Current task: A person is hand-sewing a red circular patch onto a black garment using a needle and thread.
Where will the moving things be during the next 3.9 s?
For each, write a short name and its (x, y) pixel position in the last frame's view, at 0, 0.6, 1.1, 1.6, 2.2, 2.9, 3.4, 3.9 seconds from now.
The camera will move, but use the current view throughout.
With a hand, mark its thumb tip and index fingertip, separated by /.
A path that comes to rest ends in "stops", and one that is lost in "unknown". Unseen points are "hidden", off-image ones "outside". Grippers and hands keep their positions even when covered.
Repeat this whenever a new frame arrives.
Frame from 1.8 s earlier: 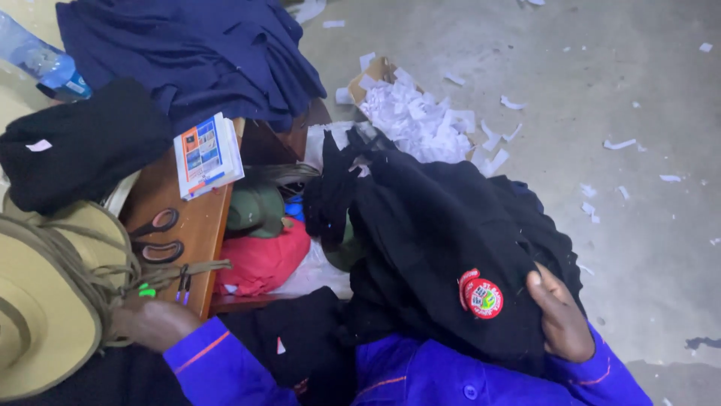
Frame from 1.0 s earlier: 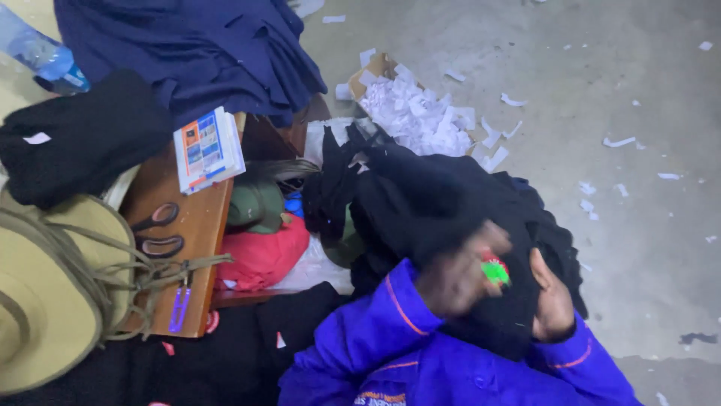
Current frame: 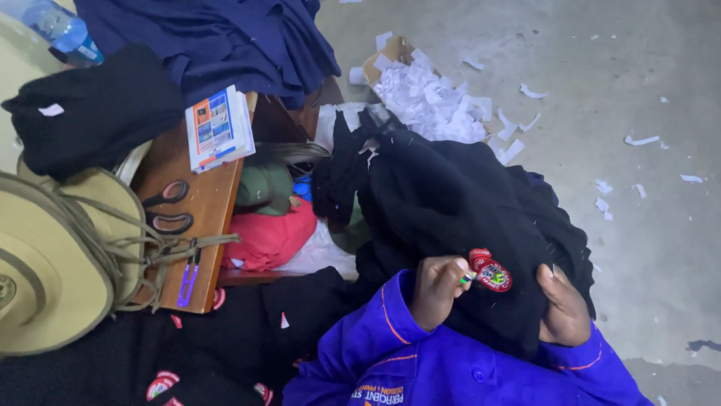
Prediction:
green lighter: (464, 279) (454, 276) (451, 278) (451, 283) hidden hidden (479, 283) (406, 222)
black garment with red patch: (464, 235) (456, 232) (458, 234) (459, 234) (458, 237) (456, 238) (450, 231) (462, 250)
left hand: (462, 264)/(459, 291) (475, 265)/(464, 288) (476, 265)/(466, 290) (475, 273)/(457, 294) (460, 254)/(444, 278) (460, 254)/(443, 277) (479, 288)/(484, 307) (426, 227)/(438, 225)
right hand: (538, 263)/(508, 242) (532, 265)/(497, 252) (534, 264)/(499, 247) (540, 263)/(507, 241) (538, 264)/(505, 238) (543, 261)/(497, 244) (539, 256)/(486, 271) (506, 277)/(473, 262)

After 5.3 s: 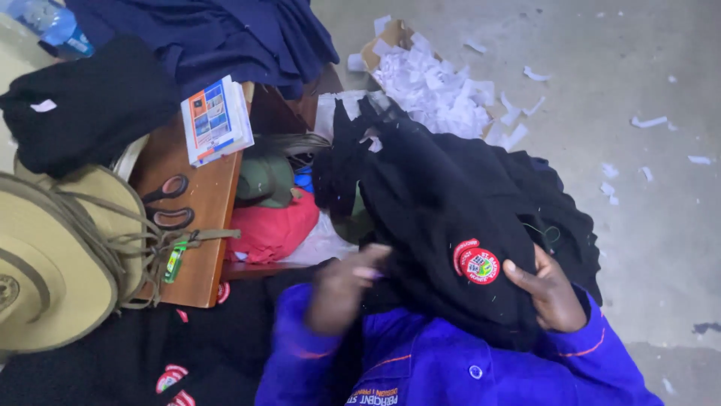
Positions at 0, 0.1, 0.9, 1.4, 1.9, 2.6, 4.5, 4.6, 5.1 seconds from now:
purple thread snips: (375, 274) (427, 276) (465, 269) (464, 263) (464, 263) (464, 264) hidden hidden (493, 278)
black garment with red patch: (456, 226) (461, 221) (470, 213) (476, 214) (475, 213) (472, 213) (471, 213) (488, 214) (537, 264)
left hand: (369, 273)/(372, 249) (439, 285)/(446, 250) (471, 289)/(477, 264) (470, 284)/(478, 262) (469, 285)/(478, 261) (470, 282)/(477, 264) (431, 191)/(428, 163) (453, 212)/(455, 182) (491, 295)/(515, 297)
right hand: (507, 262)/(500, 235) (507, 261)/(500, 235) (489, 277)/(496, 250) (491, 278)/(497, 254) (491, 276)/(497, 254) (497, 281)/(488, 254) (519, 250)/(499, 244) (541, 247)/(532, 249) (616, 268)/(592, 230)

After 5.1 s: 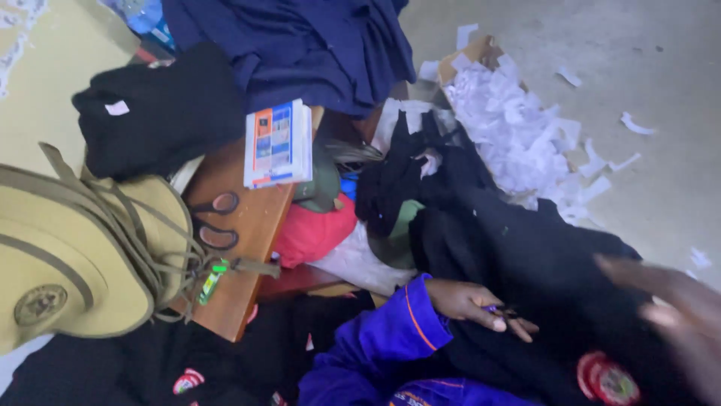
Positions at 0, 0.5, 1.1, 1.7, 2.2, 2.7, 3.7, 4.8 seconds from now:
purple thread snips: (502, 314) (395, 188) (403, 191) (344, 233) (574, 370) hidden hidden (509, 304)
black garment with red patch: (400, 180) (417, 165) (427, 186) (390, 216) (423, 206) (563, 266) (521, 264) (534, 270)
left hand: (501, 330)/(526, 334) (405, 196)/(394, 179) (404, 165)/(406, 158) (356, 223)/(354, 215) (571, 368)/(598, 332) (477, 311)/(473, 268) (512, 353)/(532, 340) (518, 315)/(518, 289)
right hand: (627, 312)/(603, 272) (505, 324)/(514, 278) (492, 310)/(494, 269) (473, 257)/(472, 231) (505, 342)/(492, 321) (572, 316)/(537, 318) (536, 305)/(544, 285) (543, 288)/(535, 288)

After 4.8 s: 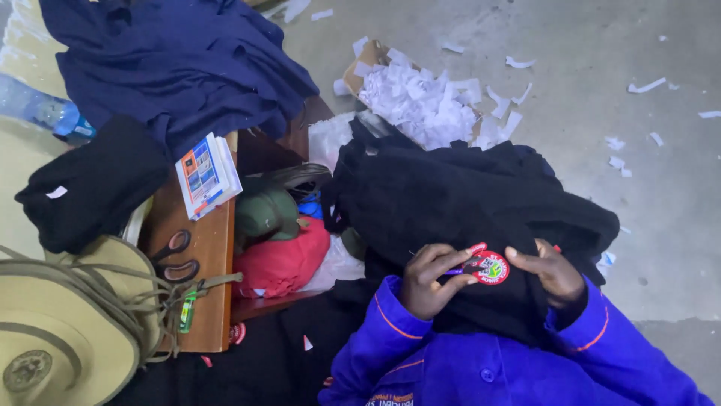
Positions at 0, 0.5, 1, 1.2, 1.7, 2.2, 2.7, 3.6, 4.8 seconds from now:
purple thread snips: (463, 268) (464, 256) (464, 258) (464, 255) (467, 250) (458, 256) (454, 253) (443, 254) (454, 249)
left hand: (473, 278)/(469, 252) (468, 267)/(465, 247) (467, 264)/(468, 253) (467, 260)/(467, 249) (471, 257)/(470, 244) (467, 263)/(465, 243) (464, 261)/(464, 242) (456, 264)/(462, 253) (463, 256)/(465, 242)

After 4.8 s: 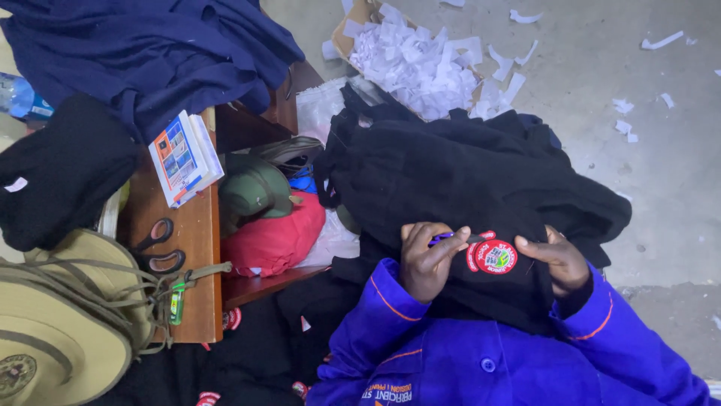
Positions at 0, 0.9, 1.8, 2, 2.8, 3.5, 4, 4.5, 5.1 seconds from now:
purple thread snips: (456, 238) (476, 260) (485, 255) (487, 253) (475, 249) (461, 236) (461, 233) (468, 239) (475, 237)
left hand: (466, 245)/(468, 231) (484, 265)/(481, 243) (491, 264)/(489, 246) (485, 258)/(489, 244) (478, 256)/(479, 240) (465, 245)/(474, 235) (467, 243)/(477, 231) (467, 242)/(476, 234) (479, 242)/(489, 235)

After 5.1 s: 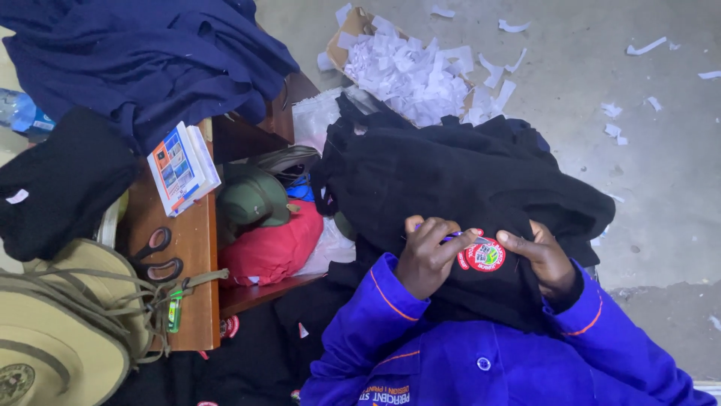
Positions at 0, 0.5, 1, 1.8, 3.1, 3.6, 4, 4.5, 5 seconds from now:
purple thread snips: (464, 238) (460, 276) (463, 278) (464, 275) (460, 270) (447, 254) (446, 253) (450, 245) (454, 246)
left hand: (469, 243)/(478, 235) (466, 289)/(459, 267) (467, 286)/(460, 266) (470, 282)/(459, 262) (464, 279)/(458, 259) (458, 264)/(464, 245) (456, 263)/(465, 246) (456, 254)/(462, 240) (460, 254)/(466, 241)
right hand: (494, 231)/(494, 233) (507, 231)/(490, 226) (509, 230)/(493, 225) (510, 226)/(490, 223) (507, 229)/(489, 218) (498, 231)/(496, 231) stops

